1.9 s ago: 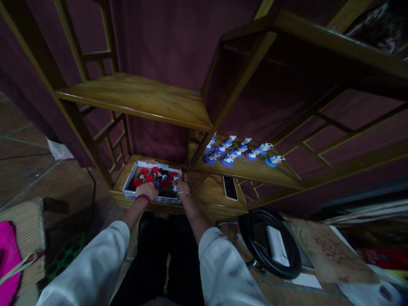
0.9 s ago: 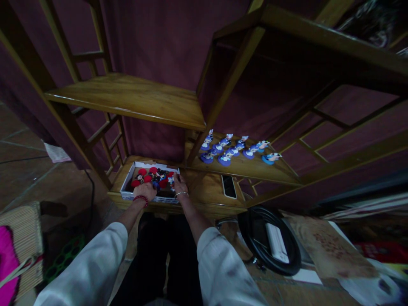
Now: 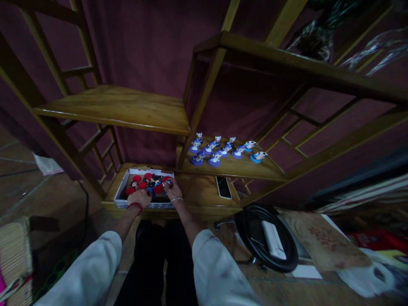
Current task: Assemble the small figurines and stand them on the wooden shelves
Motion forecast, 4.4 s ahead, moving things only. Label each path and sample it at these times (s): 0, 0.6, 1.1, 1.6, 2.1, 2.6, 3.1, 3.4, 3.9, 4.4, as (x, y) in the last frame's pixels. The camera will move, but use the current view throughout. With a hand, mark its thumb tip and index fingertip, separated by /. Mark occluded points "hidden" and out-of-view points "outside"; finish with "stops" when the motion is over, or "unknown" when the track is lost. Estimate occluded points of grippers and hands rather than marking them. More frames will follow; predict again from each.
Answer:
round purple figurine base: (150, 192) (150, 191) (151, 191) (151, 192) (151, 193) (152, 192) (154, 196) (157, 202) (159, 210) (157, 213)
small white and purple duck figurine: (166, 184) (167, 184) (167, 183) (166, 184) (164, 185) (160, 188) (159, 193) (162, 197) (163, 204) (161, 207)
left hand: (151, 193)/(147, 195) (151, 194)/(147, 196) (151, 194)/(148, 196) (151, 194)/(147, 195) (151, 194)/(148, 195) (150, 192)/(150, 196) (156, 195)/(152, 199) (159, 199)/(155, 202) (157, 206)/(156, 206) (154, 209)/(154, 208)

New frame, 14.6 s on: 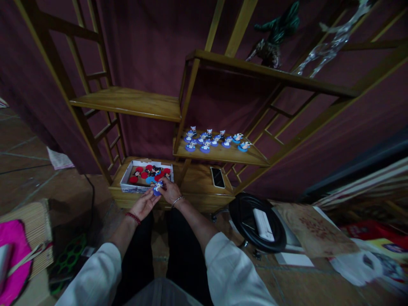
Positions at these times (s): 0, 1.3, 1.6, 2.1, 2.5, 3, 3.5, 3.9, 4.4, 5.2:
round purple figurine base: (156, 192) (155, 193) (156, 193) (157, 193) (157, 192) (157, 192) (157, 192) (157, 192) (156, 193) (154, 202)
small white and purple duck figurine: (158, 185) (156, 187) (157, 187) (158, 186) (159, 185) (159, 186) (160, 185) (159, 185) (157, 187) (155, 196)
left hand: (154, 193)/(154, 188) (153, 193)/(154, 187) (153, 193)/(153, 188) (153, 192)/(154, 187) (154, 193)/(153, 189) (153, 192)/(153, 188) (153, 192)/(153, 188) (153, 192)/(153, 189) (153, 192)/(153, 190) (151, 202)/(153, 200)
right hand: (159, 189)/(158, 181) (158, 190)/(153, 185) (158, 190)/(153, 184) (159, 190)/(155, 181) (160, 189)/(156, 181) (160, 189)/(157, 181) (160, 189)/(158, 181) (159, 189)/(157, 181) (158, 189)/(153, 183) (157, 200)/(151, 193)

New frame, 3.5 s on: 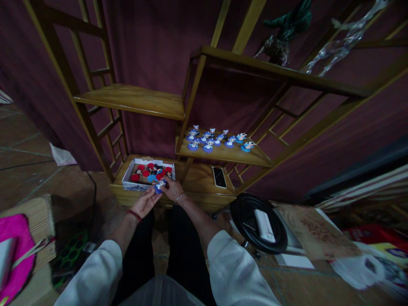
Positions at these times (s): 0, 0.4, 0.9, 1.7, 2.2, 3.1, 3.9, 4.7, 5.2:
round purple figurine base: (159, 190) (159, 190) (158, 191) (155, 201) (162, 208) (172, 203) (181, 204) (186, 204) (185, 207)
small white and purple duck figurine: (161, 184) (161, 184) (158, 185) (157, 194) (163, 201) (174, 193) (183, 195) (188, 197) (187, 199)
left hand: (155, 191)/(155, 186) (155, 191)/(155, 187) (154, 190)/(155, 188) (153, 200)/(155, 198) (158, 207)/(161, 205) (168, 202)/(170, 199) (177, 203)/(180, 198) (184, 202)/(186, 200) (182, 206)/(184, 203)
right hand: (162, 187)/(160, 180) (161, 187)/(159, 180) (160, 188)/(155, 181) (159, 198)/(153, 191) (164, 205)/(158, 197) (175, 200)/(170, 188) (185, 202)/(179, 191) (190, 201)/(185, 190) (189, 203)/(184, 192)

